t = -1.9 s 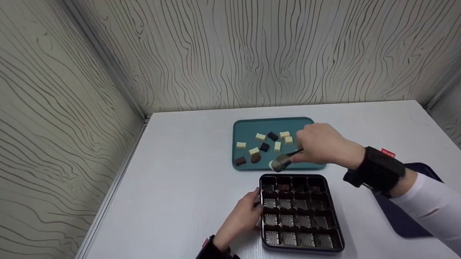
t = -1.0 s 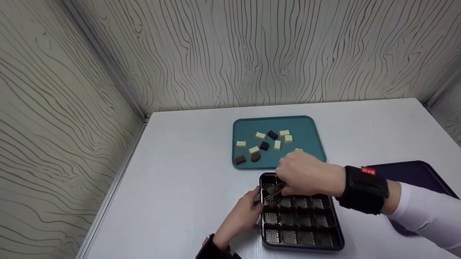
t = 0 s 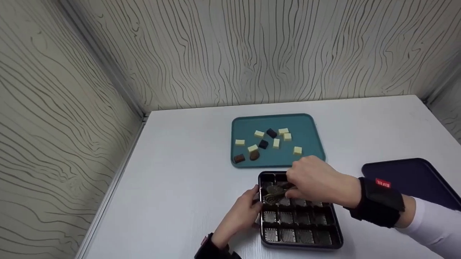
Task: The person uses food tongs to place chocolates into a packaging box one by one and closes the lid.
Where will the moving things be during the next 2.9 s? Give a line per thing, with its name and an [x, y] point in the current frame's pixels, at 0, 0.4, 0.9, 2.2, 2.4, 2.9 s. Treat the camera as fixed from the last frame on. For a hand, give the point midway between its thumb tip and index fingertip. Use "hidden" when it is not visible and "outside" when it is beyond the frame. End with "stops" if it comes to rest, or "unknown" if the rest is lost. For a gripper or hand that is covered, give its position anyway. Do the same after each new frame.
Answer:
metal food tongs: [279, 192] [294, 158] [310, 141] [306, 145] [305, 145] [301, 146]
right hand: [299, 197] [314, 170] [328, 147] [322, 149] [320, 148] [311, 148]

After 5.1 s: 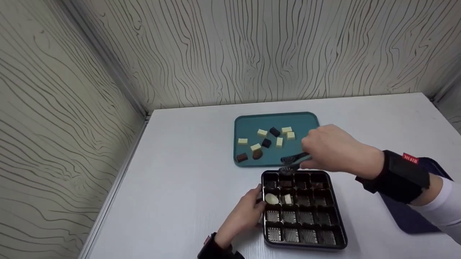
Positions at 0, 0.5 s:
metal food tongs: [295, 162] [298, 136]
right hand: [314, 169] [315, 143]

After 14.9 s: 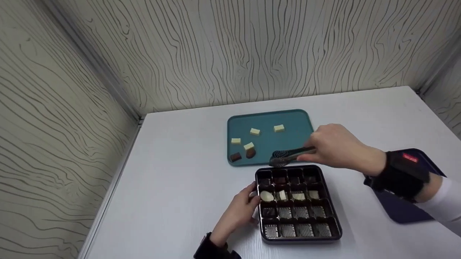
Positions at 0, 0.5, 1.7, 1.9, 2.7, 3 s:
metal food tongs: [290, 155] [304, 194] [295, 205] [294, 206] [286, 157] [269, 143]
dark chocolate block: [276, 159] [288, 198] [285, 210] stops
right hand: [311, 165] [328, 201] [317, 213] [315, 213] [307, 164] [288, 149]

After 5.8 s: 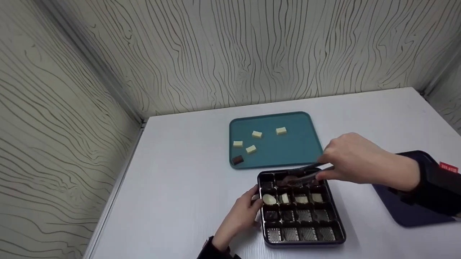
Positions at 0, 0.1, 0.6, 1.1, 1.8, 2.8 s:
metal food tongs: [306, 173] [310, 182] [320, 200] [319, 205] [312, 211] [303, 167]
oval brown chocolate: [290, 180] [294, 188] [305, 206] [306, 212] stops
right hand: [330, 182] [336, 191] [347, 209] [341, 214] [331, 216] [325, 175]

